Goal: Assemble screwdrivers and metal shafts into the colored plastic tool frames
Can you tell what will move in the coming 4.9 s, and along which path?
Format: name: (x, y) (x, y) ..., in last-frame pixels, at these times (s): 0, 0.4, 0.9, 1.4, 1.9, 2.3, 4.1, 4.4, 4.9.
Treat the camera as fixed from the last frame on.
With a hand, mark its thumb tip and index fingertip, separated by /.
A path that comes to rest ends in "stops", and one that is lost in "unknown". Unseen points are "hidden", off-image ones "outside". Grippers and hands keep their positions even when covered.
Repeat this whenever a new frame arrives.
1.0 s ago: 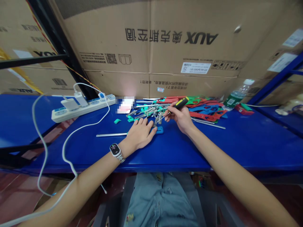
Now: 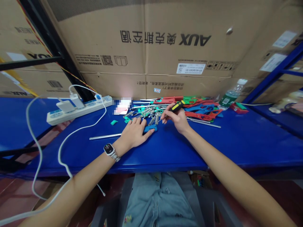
black and yellow screwdriver: (173, 110) (174, 110) (165, 109) (153, 106) (156, 105) (157, 106) (150, 112) (155, 109) (157, 108)
left hand: (155, 129)/(145, 128) (155, 129)/(145, 128) (154, 129)/(145, 127) (154, 129)/(145, 127) (154, 129)/(145, 127) (154, 128)/(145, 125) (141, 114)/(145, 123) (144, 115)/(146, 122) (144, 109)/(142, 112)
right hand: (163, 111)/(167, 112) (163, 111)/(167, 112) (154, 110)/(160, 112) (144, 111)/(149, 109) (152, 107)/(153, 109) (151, 108)/(153, 107) (143, 115)/(155, 115) (149, 113)/(157, 114) (150, 111)/(153, 111)

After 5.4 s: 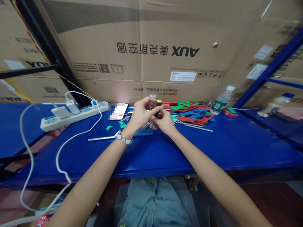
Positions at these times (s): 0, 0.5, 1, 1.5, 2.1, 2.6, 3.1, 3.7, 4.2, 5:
black and yellow screwdriver: (158, 112) (152, 111) (153, 111) (154, 111) (154, 112) (154, 112) (154, 111) (152, 110) (152, 113) (158, 112)
left hand: (161, 107)/(157, 104) (161, 107)/(155, 102) (159, 107)/(159, 102) (156, 106)/(158, 105) (160, 107)/(161, 102) (156, 107)/(157, 105) (159, 107)/(158, 105) (157, 109)/(153, 105) (147, 137)/(145, 133) (149, 136)/(147, 132)

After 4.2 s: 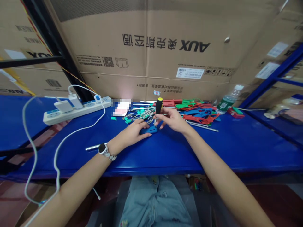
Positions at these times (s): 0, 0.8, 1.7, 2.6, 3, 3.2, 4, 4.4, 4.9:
black and yellow screwdriver: (158, 110) (164, 109) (172, 126) (175, 131) stops
blue plastic frame with metal shaft: (148, 131) (149, 130) (151, 128) (154, 120) (155, 117) (156, 115) (158, 112) (161, 104) (160, 95)
left hand: (152, 134)/(149, 131) (154, 134)/(151, 130) (144, 132)/(150, 125) (155, 121)/(153, 119) (156, 119)/(152, 118) (155, 117)/(153, 114) (158, 113)/(155, 113) (160, 106)/(159, 102) (154, 96)/(158, 95)
right hand: (154, 116)/(156, 115) (154, 113)/(159, 113) (167, 124)/(171, 123) (159, 122)/(157, 121) (159, 120)/(158, 119) (160, 118)/(159, 114) (162, 116)/(161, 114) (165, 108)/(162, 108) (167, 97)/(164, 95)

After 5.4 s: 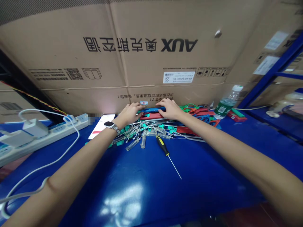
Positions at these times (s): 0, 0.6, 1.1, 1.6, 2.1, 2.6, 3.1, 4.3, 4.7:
red plastic frame: hidden (183, 129) (183, 129) (183, 129) (183, 125) (174, 125) (181, 128) (184, 130) (184, 130)
left hand: (142, 112)/(146, 107) (171, 125)/(171, 125) (184, 117)/(184, 115) (173, 113)/(173, 109) (178, 120)/(179, 113) (173, 130)/(174, 123) (172, 119)/(171, 115) (170, 120)/(172, 115) (172, 121)/(174, 117)
right hand: (159, 110)/(155, 106) (193, 125)/(186, 123) (198, 122)/(195, 119) (194, 124)/(191, 121) (185, 129)/(183, 124) (182, 132)/(180, 123) (190, 128)/(187, 120) (193, 105)/(191, 104) (194, 99)/(193, 98)

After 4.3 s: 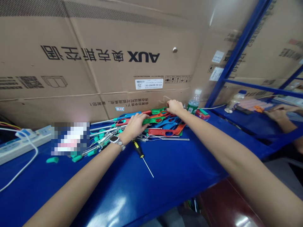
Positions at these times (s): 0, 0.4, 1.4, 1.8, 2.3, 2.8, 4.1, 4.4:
green plastic frame: (159, 111) (157, 107) (110, 165) (109, 159) (116, 166) stops
metal nozzle with white wires: hidden hidden hidden hidden hidden (108, 124) (104, 113) (104, 109)
left hand: (147, 124)/(149, 119) (149, 125)/(150, 121) (111, 156)/(108, 158) (108, 156)/(104, 161) (93, 169)/(77, 194) (102, 134)/(106, 132) (98, 118)/(100, 117) (96, 115)/(99, 112)
right hand: (168, 109)/(167, 108) (166, 103)/(166, 103) (108, 145)/(106, 146) (104, 175)/(104, 155) (118, 171)/(111, 165) (128, 131)/(124, 130) (124, 126)/(123, 125) (126, 132)/(124, 129)

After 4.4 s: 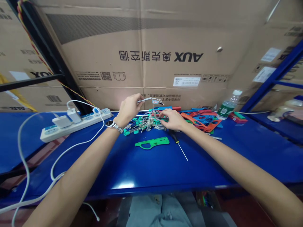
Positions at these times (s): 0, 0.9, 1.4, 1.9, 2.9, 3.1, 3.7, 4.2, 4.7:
metal nozzle with white wires: (148, 99) (151, 94) (142, 121) (144, 136) (144, 135) (144, 132) (146, 135) (149, 136) (149, 137)
left hand: (142, 102)/(144, 101) (144, 99)/(144, 98) (137, 125)/(135, 127) (140, 141)/(134, 144) (137, 138)/(137, 139) (135, 135)/(136, 138) (139, 140)/(137, 138) (142, 137)/(142, 136) (143, 139)/(142, 138)
right hand: (162, 120)/(160, 118) (150, 114)/(154, 111) (158, 132)/(158, 128) (162, 139)/(159, 138) (158, 142)/(157, 138) (159, 140)/(155, 134) (162, 138)/(157, 133) (164, 139)/(158, 134) (162, 140)/(157, 135)

